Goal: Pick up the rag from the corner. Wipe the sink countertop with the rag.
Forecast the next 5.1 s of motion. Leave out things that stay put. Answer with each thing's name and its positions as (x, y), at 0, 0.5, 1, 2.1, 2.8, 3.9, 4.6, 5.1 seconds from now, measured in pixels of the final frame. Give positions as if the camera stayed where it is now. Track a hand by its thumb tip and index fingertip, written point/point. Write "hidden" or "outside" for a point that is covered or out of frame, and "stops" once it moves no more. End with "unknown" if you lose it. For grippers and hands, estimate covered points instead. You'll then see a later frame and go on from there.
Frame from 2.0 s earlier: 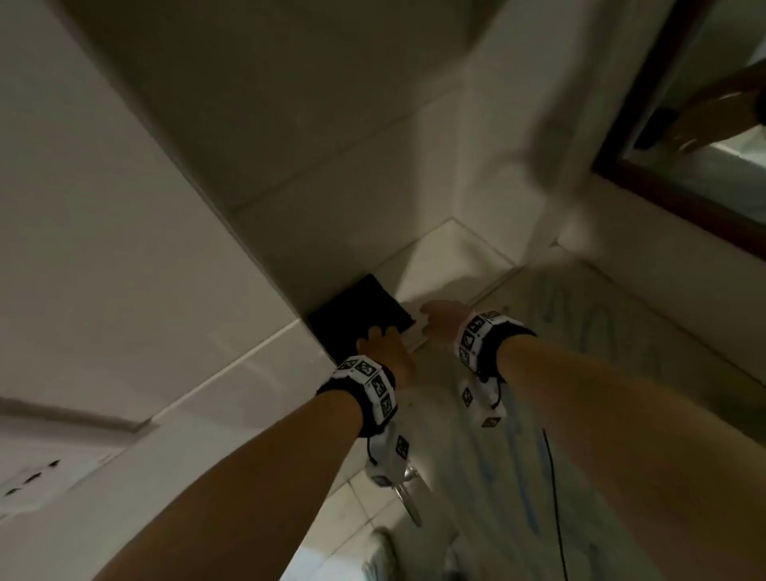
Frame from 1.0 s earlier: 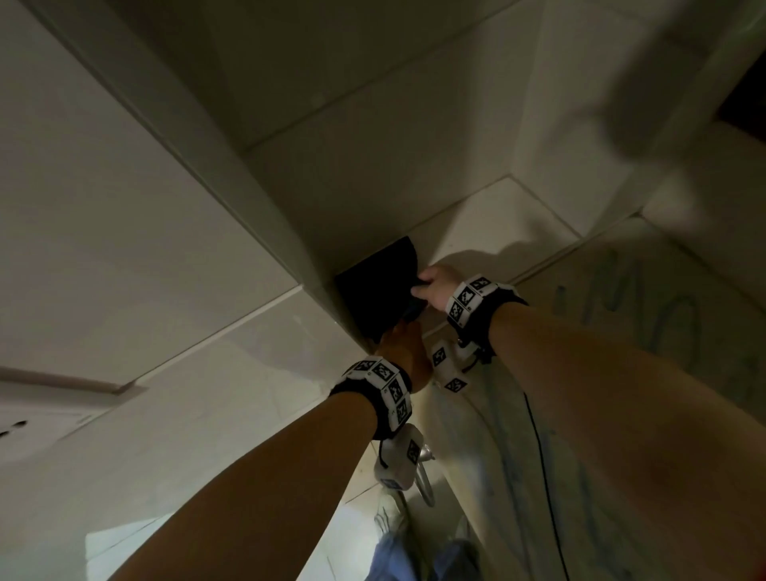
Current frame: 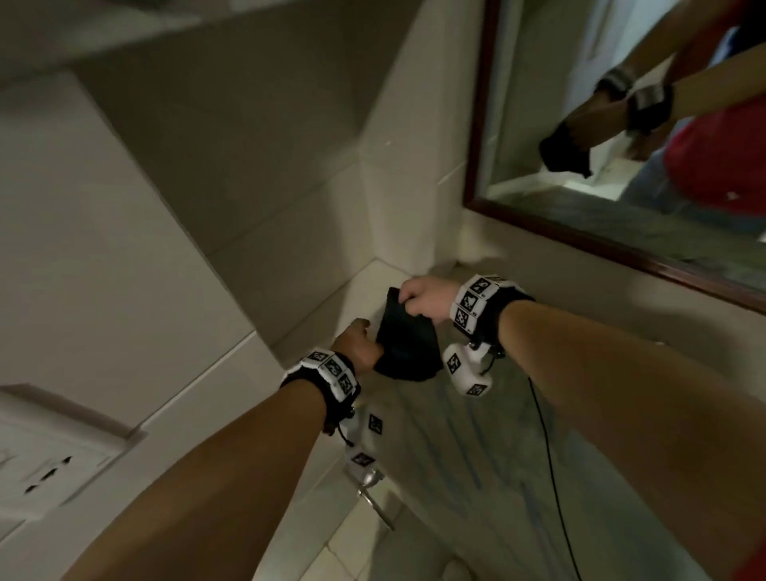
black rag: (406, 341) (505, 478) outside outside outside outside outside outside
left hand: (383, 346)/(366, 322) (475, 445)/(476, 410) outside outside outside outside outside outside
right hand: (410, 311)/(398, 309) (543, 428)/(522, 423) outside outside outside outside outside outside

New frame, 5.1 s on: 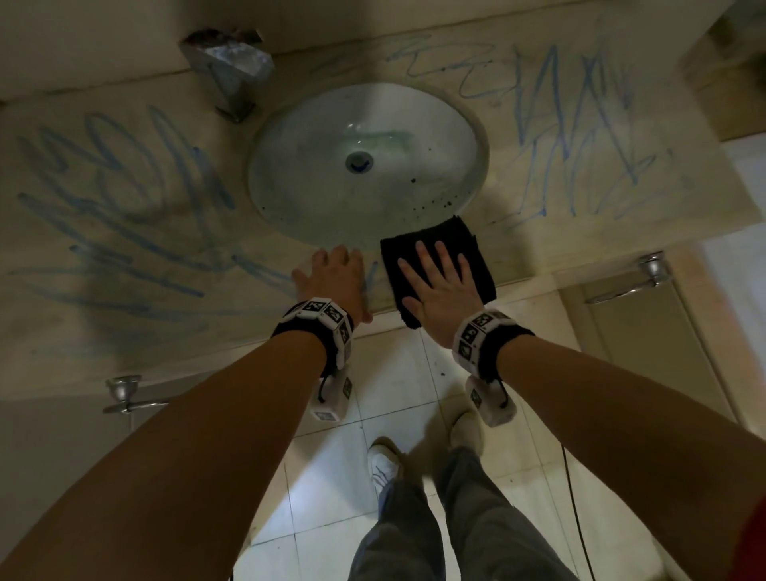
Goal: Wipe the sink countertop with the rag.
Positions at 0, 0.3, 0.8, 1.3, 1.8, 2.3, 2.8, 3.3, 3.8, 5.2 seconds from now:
black rag: (436, 271) (431, 259) (455, 255) (563, 225) (565, 224) (497, 253) (482, 213) (487, 250) (497, 224) (514, 176)
left hand: (372, 320)/(356, 252) (371, 319)/(355, 252) (373, 317)/(355, 248) (463, 294)/(439, 240) (464, 296)/(439, 248) (463, 293)/(437, 241) (460, 292)/(433, 239) (464, 290)/(436, 242) (462, 295)/(433, 244) (503, 269)/(462, 209)
right hand: (405, 296)/(404, 258) (395, 275)/(395, 239) (426, 283)/(415, 247) (528, 245)/(523, 211) (550, 219)/(561, 209) (476, 275)/(487, 250) (455, 213)/(469, 208) (467, 262)/(482, 253) (474, 224)/(490, 223) (493, 167)/(504, 167)

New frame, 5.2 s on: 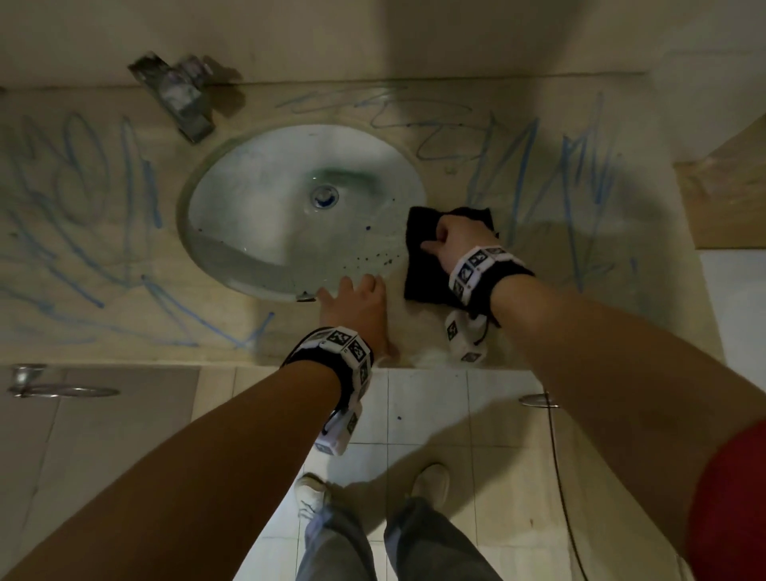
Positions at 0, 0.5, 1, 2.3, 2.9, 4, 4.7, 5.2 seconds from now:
black rag: (445, 253) (431, 310) (456, 244) (440, 301) (456, 338) (484, 319) (470, 336) (567, 336)
left hand: (401, 352)/(379, 277) (402, 352)/(380, 288) (402, 353)/(377, 279) (400, 356)/(380, 288) (402, 353)/(378, 291) (385, 366)/(382, 284) (399, 362)/(382, 288) (447, 324)/(436, 284)
right hand: (422, 240)/(439, 241) (408, 313)/(428, 307) (430, 235)/(449, 234) (417, 301)/(434, 297) (429, 337)/(447, 341) (467, 305)/(487, 313) (458, 334)/(469, 334) (543, 325)/(564, 332)

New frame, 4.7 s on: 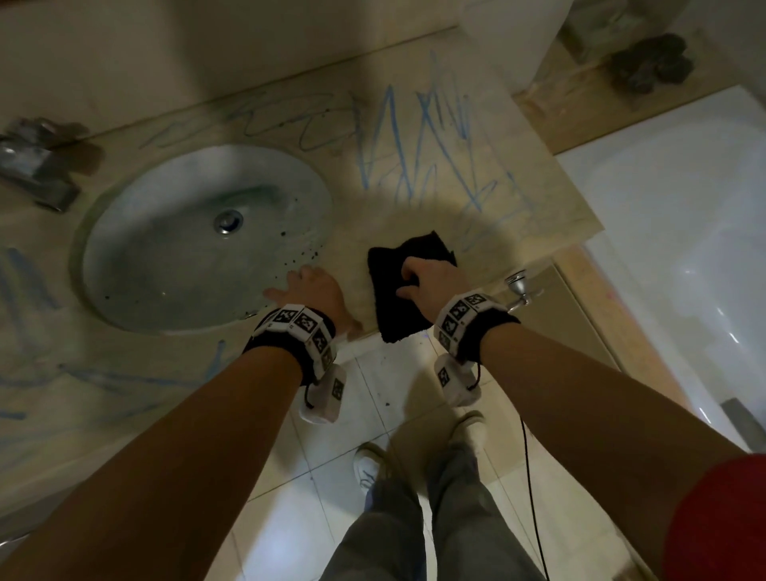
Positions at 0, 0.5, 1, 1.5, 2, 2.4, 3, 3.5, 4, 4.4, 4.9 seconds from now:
black rag: (410, 283) (485, 249) (457, 229) (445, 228) (467, 234) (489, 247) (501, 235) (494, 234) (477, 191) (497, 236) (563, 212)
left hand: (360, 330)/(318, 275) (387, 281)/(364, 251) (386, 283)/(365, 249) (387, 284)/(365, 246) (388, 285)/(365, 244) (396, 273)/(371, 249) (439, 267)/(407, 237) stops
right hand: (400, 285)/(410, 281) (464, 249)/(482, 248) (439, 223)/(455, 222) (429, 222)/(444, 221) (450, 229)/(465, 229) (475, 246)/(494, 245) (486, 235)/(504, 234) (479, 233)/(497, 230) (461, 186)/(477, 184) (478, 240)/(500, 236) (551, 204)/(565, 207)

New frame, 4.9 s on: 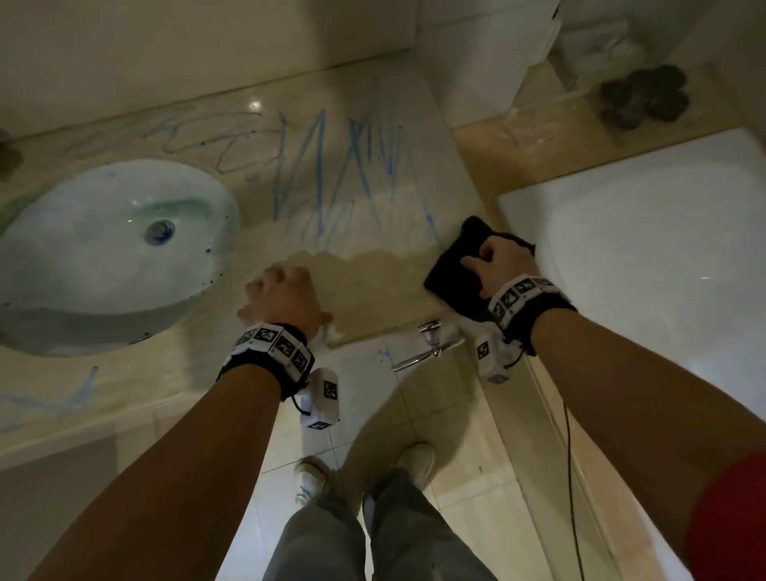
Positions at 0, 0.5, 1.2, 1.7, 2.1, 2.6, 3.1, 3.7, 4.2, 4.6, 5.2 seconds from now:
black rag: (475, 266) (436, 278) (431, 241) (390, 251) (377, 298) (390, 240) (357, 296) (372, 302) (422, 272) (421, 250) (385, 245)
left hand: (332, 315)/(304, 275) (332, 314)/(303, 273) (332, 314)/(304, 271) (334, 315)/(306, 273) (331, 313)/(303, 271) (333, 314)/(304, 271) (278, 306)/(284, 262) (283, 307)/(283, 271) (312, 299)/(294, 281) (318, 294)/(294, 275) (286, 279)/(252, 257)
right hand: (463, 257)/(479, 261) (421, 277)/(439, 278) (415, 229)/(432, 232) (373, 251)/(390, 247) (357, 302)/(378, 295) (373, 234)/(392, 233) (335, 301)/(356, 292) (356, 301)/(376, 301) (405, 269)/(424, 267) (403, 255)/(413, 244) (368, 263)/(373, 246)

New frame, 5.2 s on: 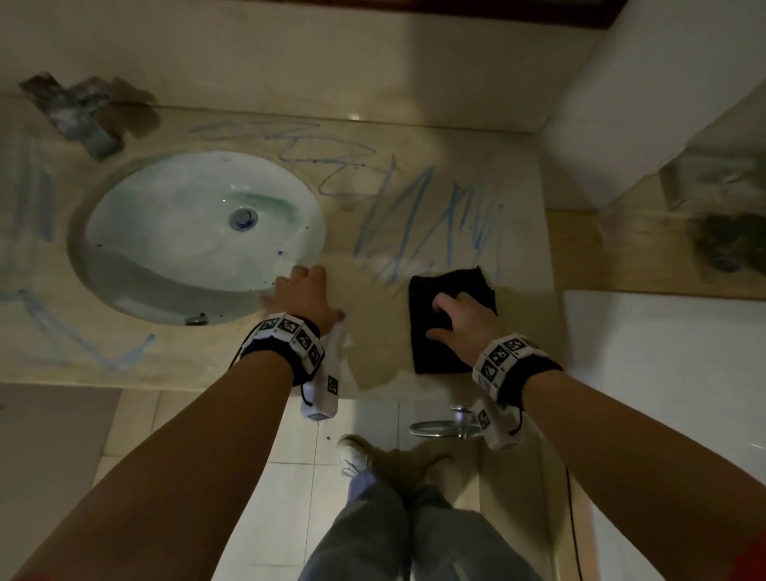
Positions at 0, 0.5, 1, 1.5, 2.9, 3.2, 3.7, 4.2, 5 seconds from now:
black rag: (450, 317) (396, 271) (414, 297) (364, 244) (371, 222) (381, 247) (367, 215) (363, 228) (457, 300)
left hand: (346, 316)/(322, 283) (344, 312)/(320, 279) (345, 311)/(321, 279) (343, 310)/(320, 276) (341, 293)/(317, 259) (341, 292)/(319, 261) (341, 293)/(317, 259) (341, 292)/(318, 257) (362, 280)/(363, 270)
right hand: (428, 329)/(438, 314) (379, 270)/(392, 269) (394, 310)/(409, 300) (343, 246)/(358, 239) (352, 219)/(366, 214) (363, 248)/(378, 242) (347, 214)/(362, 210) (344, 227)/(360, 222) (438, 296)/(455, 298)

